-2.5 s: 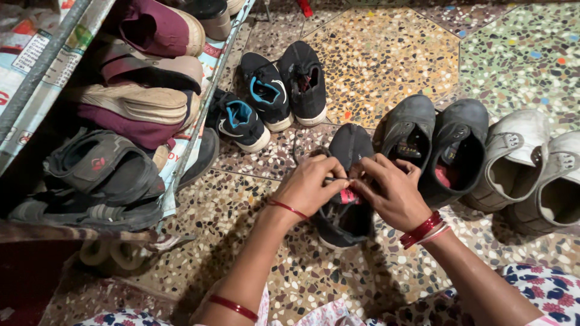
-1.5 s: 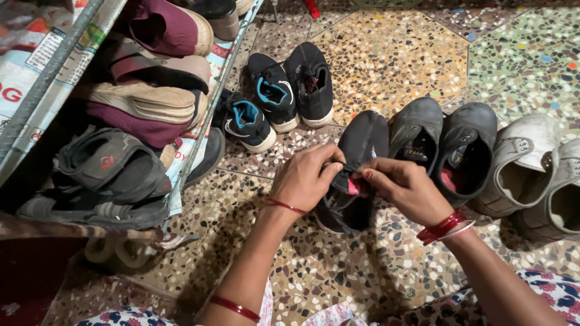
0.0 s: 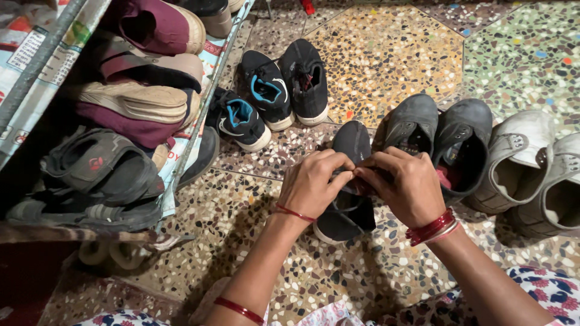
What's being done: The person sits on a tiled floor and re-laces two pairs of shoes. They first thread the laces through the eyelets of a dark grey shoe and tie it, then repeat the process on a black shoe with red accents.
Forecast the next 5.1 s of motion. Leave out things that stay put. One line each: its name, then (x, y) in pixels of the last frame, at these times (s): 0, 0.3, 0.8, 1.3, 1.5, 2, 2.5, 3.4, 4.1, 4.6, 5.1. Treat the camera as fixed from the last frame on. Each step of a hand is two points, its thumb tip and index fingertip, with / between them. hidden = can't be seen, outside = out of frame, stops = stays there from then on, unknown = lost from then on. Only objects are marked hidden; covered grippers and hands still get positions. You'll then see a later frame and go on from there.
black shoe with red tongue tag: (347, 184) (345, 182) (339, 185) (339, 185) (339, 185) (340, 190) (339, 185) (340, 196) stops
black shoelace: (353, 170) (362, 160) (360, 153) (350, 160) (349, 160) (352, 167) (354, 174) (347, 175) (345, 169) (337, 173) (352, 168)
left hand: (352, 172)/(349, 167) (342, 165)/(336, 162) (328, 165)/(325, 162) (335, 165)/(327, 165) (341, 193)/(331, 176) (369, 170)/(366, 167) (336, 173)/(338, 167) (337, 170)/(334, 170) (338, 182)/(335, 173) (315, 144)/(312, 150) (347, 180)/(343, 174)
right hand: (359, 173)/(367, 168) (391, 152)/(391, 151) (413, 134)/(410, 133) (375, 166)/(372, 159) (368, 173)/(364, 166) (353, 197)/(354, 181) (389, 165)/(385, 183) (357, 196)/(351, 183) (359, 195)/(357, 184) stops

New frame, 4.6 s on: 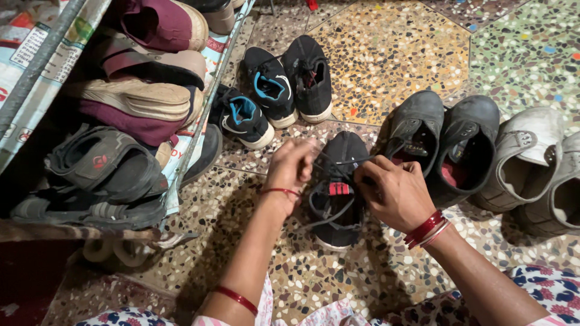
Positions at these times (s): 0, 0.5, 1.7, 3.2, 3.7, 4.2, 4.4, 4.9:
black shoelace: (337, 170) (353, 166) (351, 165) (339, 170) (345, 173) (341, 174) (336, 170) (334, 176)
left hand: (315, 141)/(313, 148) (347, 178)/(343, 172) (343, 173)/(341, 172) (326, 156)/(322, 153) (338, 162)/(338, 159) (332, 176)/(328, 175) (334, 155)/(333, 158) (335, 173)/(328, 168)

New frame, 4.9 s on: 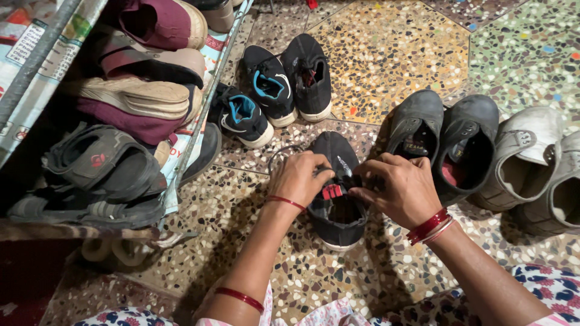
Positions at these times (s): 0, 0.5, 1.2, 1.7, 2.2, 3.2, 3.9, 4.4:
black shoelace: (333, 176) (321, 172) (285, 157) (312, 168) (306, 148) (290, 160) (343, 170) (349, 168)
left hand: (334, 173)/(327, 168) (299, 138)/(302, 142) (332, 177)/(328, 176) (298, 141)/(294, 137) (328, 175)/(319, 174) (338, 163)/(340, 153) (338, 175)/(329, 167) (348, 173)/(342, 163)
right hand: (352, 193)/(361, 176) (353, 194)/(360, 176) (353, 194)/(361, 174) (354, 194)/(358, 176) (353, 195)/(358, 175) (354, 195)/(358, 175) (361, 176)/(371, 180) (367, 166)/(367, 175)

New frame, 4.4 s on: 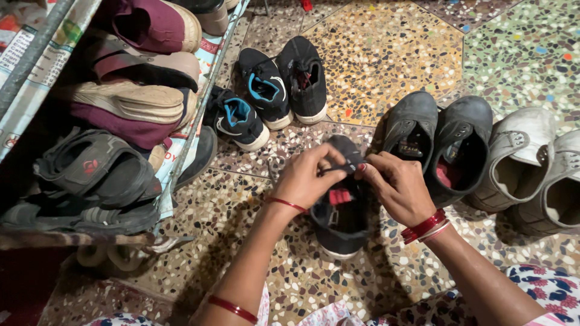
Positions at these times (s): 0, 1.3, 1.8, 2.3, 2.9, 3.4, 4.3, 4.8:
black shoe with red tongue tag: (341, 196) (346, 193) (347, 194) (347, 192) (346, 192) (344, 193) (342, 182) (326, 160)
black shoelace: (346, 168) (359, 162) (368, 171) (356, 166) (361, 162) (354, 178) (375, 163) (354, 177)
left hand: (345, 173)/(339, 163) (343, 167)/(337, 164) (361, 170)/(358, 160) (341, 179)/(339, 171) (343, 172)/(339, 172) (341, 185)/(336, 174) (315, 171)/(327, 164) (311, 160)/(299, 156)
right hand: (363, 166)/(364, 175) (376, 150)/(375, 152) (360, 178)/(363, 169) (371, 160)/(369, 159) (382, 160)/(383, 141) (364, 179)/(359, 169) (396, 165)/(378, 144) (376, 188)/(361, 172)

